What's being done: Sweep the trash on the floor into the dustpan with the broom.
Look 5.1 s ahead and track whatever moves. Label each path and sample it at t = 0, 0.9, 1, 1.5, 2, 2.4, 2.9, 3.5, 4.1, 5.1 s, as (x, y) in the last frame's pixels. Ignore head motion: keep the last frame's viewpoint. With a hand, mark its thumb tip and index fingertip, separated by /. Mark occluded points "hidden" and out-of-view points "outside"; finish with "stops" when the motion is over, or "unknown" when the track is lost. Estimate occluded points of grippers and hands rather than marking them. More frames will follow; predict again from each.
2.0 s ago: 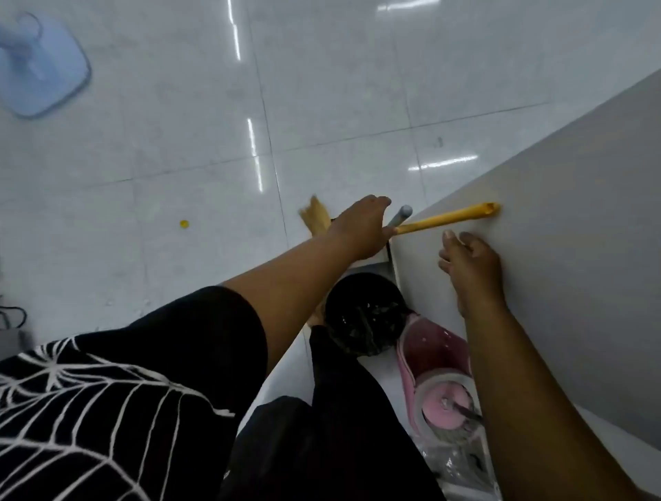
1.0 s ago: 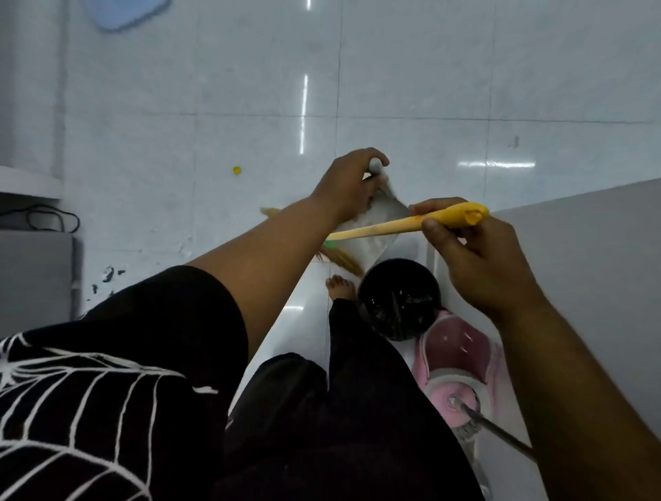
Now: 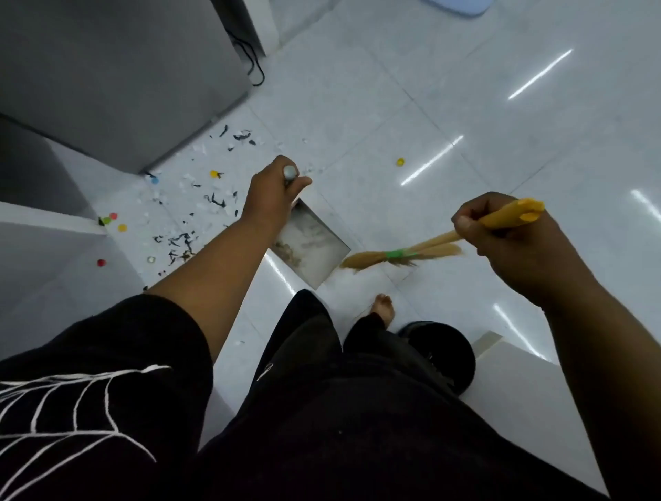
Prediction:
straw broom with yellow handle: (421, 247) (362, 173) (369, 164) (448, 132) (374, 166) (348, 161) (276, 221) (254, 195) (331, 85) (258, 96)
long-handled metal dustpan: (308, 244) (265, 231) (269, 221) (306, 177) (296, 199) (257, 232) (217, 282) (183, 290) (215, 193) (215, 189)
yellow bottle cap: (400, 162) (400, 162) (400, 162) (400, 162) (400, 162) (400, 162) (222, 205) (213, 231) stops
black and white paper scraps: (196, 212) (196, 212) (196, 212) (196, 212) (196, 212) (196, 212) (182, 227) (148, 225) (152, 160) (134, 157)
left hand: (304, 180)/(292, 181) (219, 184)/(213, 186) (226, 178)/(220, 175) (254, 154)/(249, 155) (238, 188)/(233, 190) (197, 231)/(194, 230) (159, 289)/(154, 292) (123, 283)/(117, 288) (153, 197)/(149, 199) (158, 203)/(155, 207)
right hand: (458, 222)/(456, 225) (399, 235)/(404, 199) (419, 233)/(424, 211) (489, 161)/(492, 162) (408, 172)/(413, 172) (401, 159)/(405, 162) (300, 205)/(306, 211) (308, 178)/(308, 181) (368, 64)/(374, 66) (293, 44)/(296, 52)

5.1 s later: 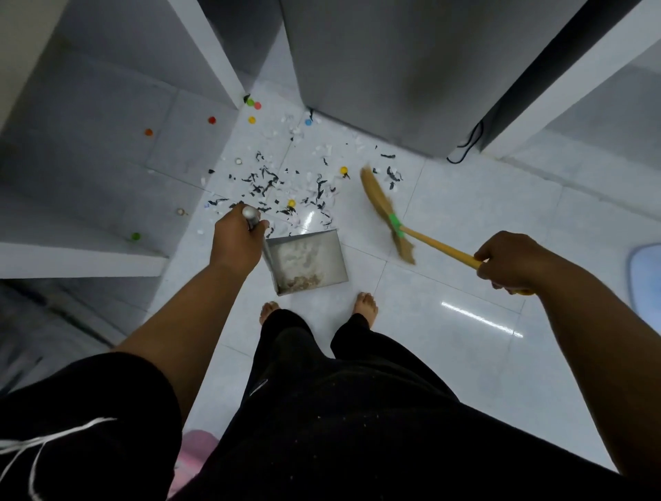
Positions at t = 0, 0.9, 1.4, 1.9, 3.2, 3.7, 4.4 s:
straw broom with yellow handle: (421, 238) (423, 228) (479, 198) (376, 166) (300, 221) (332, 229) (288, 290)
long-handled metal dustpan: (307, 261) (319, 256) (345, 234) (314, 236) (218, 291) (218, 299) (223, 304)
orange-yellow bottle cap: (343, 169) (343, 169) (343, 169) (343, 169) (274, 230) (254, 245) (213, 295)
black and white paper scraps: (289, 186) (295, 187) (310, 178) (285, 177) (215, 221) (220, 230) (230, 246)
left hand: (263, 222)/(258, 223) (274, 209)/(266, 209) (294, 196)/(288, 192) (256, 216)/(250, 214) (170, 292)/(166, 293) (175, 293)/(168, 294) (177, 293)/(173, 291)
right hand: (486, 271)/(481, 271) (487, 261)/(481, 257) (495, 220)/(498, 227) (405, 183)/(412, 183) (354, 240)/(354, 240) (389, 254)/(391, 254) (356, 305)/(349, 292)

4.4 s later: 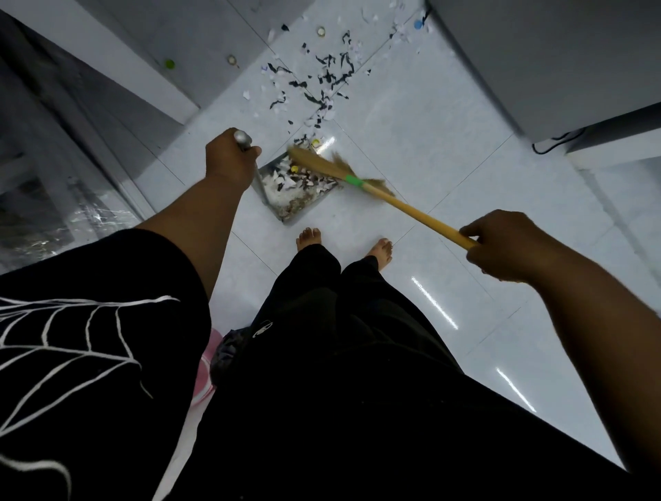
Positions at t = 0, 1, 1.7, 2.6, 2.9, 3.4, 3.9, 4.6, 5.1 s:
straw broom with yellow handle: (390, 200) (360, 195) (354, 188) (339, 187) (383, 179) (335, 204) (318, 153) (312, 105) (257, 120)
long-handled metal dustpan: (296, 184) (271, 187) (256, 197) (244, 201) (248, 201) (250, 206) (219, 214) (223, 188) (179, 207)
yellow bottle cap: (315, 143) (315, 143) (260, 184) (264, 188) (265, 190) (266, 195) (245, 198) (250, 182) (212, 198)
orange-yellow bottle cap: (294, 168) (279, 178) hidden (257, 200) (261, 202) (262, 207) (239, 212) (239, 199) (197, 216)
black and white paper scraps: (315, 124) (310, 83) stops
left hand: (253, 147)/(250, 142) (217, 169)/(214, 162) (201, 186)/(196, 183) (188, 197)/(184, 193) (190, 193)/(187, 188) (195, 199)/(191, 193) (126, 235)/(124, 231) (147, 207)/(139, 205) (96, 242)/(88, 237)
right hand: (472, 249)/(459, 232) (468, 242)/(451, 222) (438, 212)/(426, 209) (440, 203)/(422, 195) (470, 214)/(458, 208) (440, 240)/(427, 222) (424, 184)/(413, 162) (418, 125)/(410, 105) (364, 126)/(350, 108)

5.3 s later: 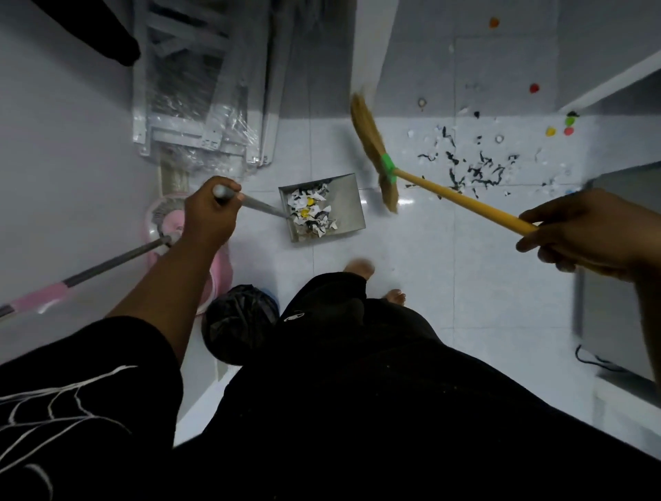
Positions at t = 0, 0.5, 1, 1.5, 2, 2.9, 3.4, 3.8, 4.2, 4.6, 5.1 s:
straw broom with yellow handle: (424, 184) (295, 185) (402, 186) (424, 195) (477, 217) (461, 233) (396, 246) (458, 196) (517, 184) (597, 302) (599, 226)
long-handled metal dustpan: (322, 208) (269, 264) (281, 263) (310, 218) (327, 214) (312, 204) (302, 194) (306, 201) (350, 198) (427, 190) (489, 176)
yellow bottle cap: (311, 201) (256, 264) (267, 262) (298, 214) (316, 211) (302, 202) (291, 192) (294, 198) (339, 195) (417, 183) (479, 169)
orange-yellow bottle cap: (305, 213) (257, 277) (267, 274) (294, 226) (312, 222) (297, 213) (287, 204) (290, 209) (333, 206) (408, 194) (470, 181)
black and white paper scraps: (470, 165) (470, 165) (470, 165) (470, 165) (470, 165) (470, 165) (470, 165) (470, 165) (470, 165) (470, 165) (488, 166)
left hand: (239, 198)/(239, 191) (194, 278)/(192, 275) (206, 273)/(206, 268) (243, 212)/(242, 206) (262, 194)/(258, 191) (241, 181)/(236, 177) (232, 170)/(228, 166) (239, 172)/(235, 167) (289, 160)/(288, 155) (378, 141)/(379, 136) (440, 123)/(441, 117)
right hand: (524, 249)/(521, 234) (368, 185)/(364, 188) (463, 201)/(460, 205) (521, 236)/(511, 235) (537, 284)/(526, 278) (532, 303)/(522, 297) (482, 293)/(470, 289) (504, 265)/(500, 251) (572, 305)/(575, 283) (623, 386)/(611, 381) (624, 289)/(611, 286)

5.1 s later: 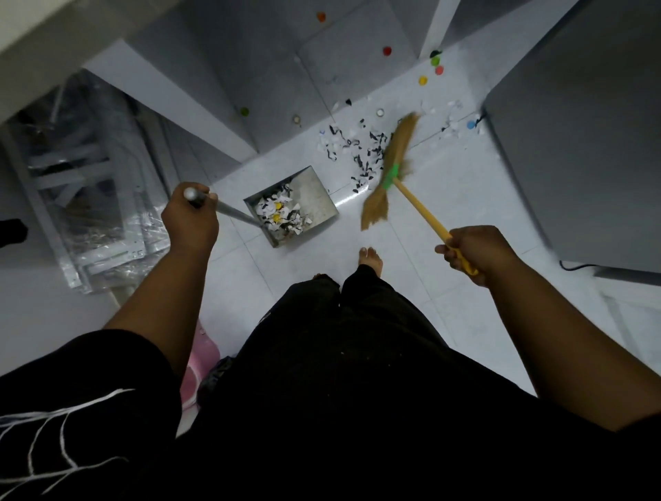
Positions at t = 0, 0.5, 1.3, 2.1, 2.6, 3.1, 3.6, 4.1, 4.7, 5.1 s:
straw broom with yellow handle: (409, 196) (468, 149) (476, 149) (462, 125) (465, 111) (419, 135) (399, 165) (373, 150) (358, 131) (348, 150)
long-handled metal dustpan: (291, 206) (296, 186) (315, 150) (303, 159) (290, 159) (288, 148) (291, 151) (285, 160) (256, 170) (257, 172)
yellow bottle cap: (278, 206) (283, 185) (305, 147) (292, 157) (280, 159) (277, 148) (278, 152) (274, 159) hidden hidden
orange-yellow bottle cap: (276, 219) (282, 198) (301, 159) (290, 170) (279, 171) (276, 159) (277, 162) (274, 170) (246, 186) (249, 187)
blue bottle cap: (471, 124) (471, 124) (433, 101) (293, 107) stops
black and white paper scraps: (362, 153) (360, 130) (360, 130) (360, 130) (360, 130) (336, 147) (334, 150) (292, 171) (273, 195) (276, 197)
left hand: (212, 195)/(207, 192) (225, 174)/(221, 169) (257, 137)/(252, 132) (240, 148)/(235, 143) (235, 146)/(230, 143) (241, 134)/(237, 125) (246, 127)/(245, 118) (228, 144)/(223, 137) (204, 167)/(202, 161) (198, 166)/(197, 161)
right hand: (456, 243)/(447, 244) (518, 231)/(525, 213) (522, 190)/(520, 194) (497, 157)/(499, 164) (523, 153)/(520, 153) (498, 169)/(498, 153) (455, 198)/(454, 206) (472, 196)/(465, 179) (415, 160)/(410, 159) (449, 171)/(439, 159)

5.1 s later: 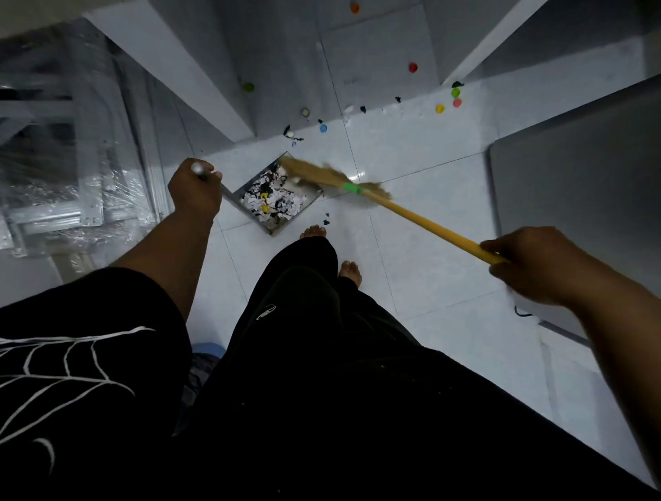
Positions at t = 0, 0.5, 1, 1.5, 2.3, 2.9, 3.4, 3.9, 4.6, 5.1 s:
straw broom with yellow handle: (388, 204) (417, 203) (427, 210) (420, 242) (342, 212) (280, 151) (374, 113) (325, 147) (104, 172) (170, 205)
long-handled metal dustpan: (278, 193) (278, 201) (274, 217) (273, 245) (211, 266) (210, 236) (244, 218) (246, 233) (165, 326) (157, 331)
orange-yellow bottle cap: (265, 208) (265, 215) (263, 232) (262, 263) (201, 283) (201, 254) (235, 235) (239, 259) (166, 344) (155, 350)
black and white paper scraps: (272, 197) (271, 201) (267, 212) (263, 229) (217, 254) (225, 232) (243, 227) (252, 239) (193, 310) (187, 315)
left hand: (212, 173)/(214, 170) (206, 191)/(203, 188) (196, 214)/(194, 211) (177, 254)/(176, 253) (124, 286)/(118, 289) (111, 277)/(107, 270) (162, 250)/(158, 245) (169, 282)/(163, 277) (102, 406)/(98, 402) (95, 403)/(91, 402)
right hand: (493, 263)/(480, 242) (513, 261)/(503, 242) (516, 261)/(506, 246) (522, 296)/(506, 278) (413, 227)/(410, 229) (369, 162)/(367, 163) (443, 113)/(447, 120) (429, 128)/(412, 116) (173, 144)/(184, 152) (218, 174)/(235, 176)

